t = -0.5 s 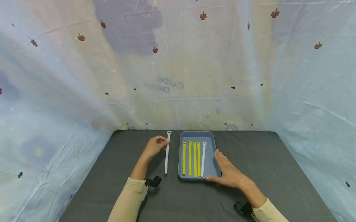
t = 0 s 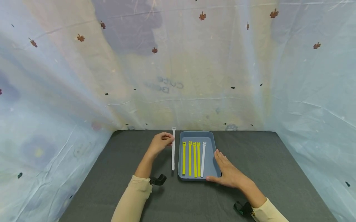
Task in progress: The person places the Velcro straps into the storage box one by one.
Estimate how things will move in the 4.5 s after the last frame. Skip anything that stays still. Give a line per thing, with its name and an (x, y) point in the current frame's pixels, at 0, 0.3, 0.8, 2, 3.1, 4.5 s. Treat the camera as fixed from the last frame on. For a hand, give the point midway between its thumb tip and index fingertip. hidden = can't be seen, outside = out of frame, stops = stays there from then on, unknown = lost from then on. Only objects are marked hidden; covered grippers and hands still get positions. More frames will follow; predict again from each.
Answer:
white Velcro strap: (174, 149) (180, 148) (191, 150) (206, 155) (211, 159) (211, 160)
left hand: (171, 139) (177, 139) (187, 142) (205, 147) (208, 153) (208, 150)

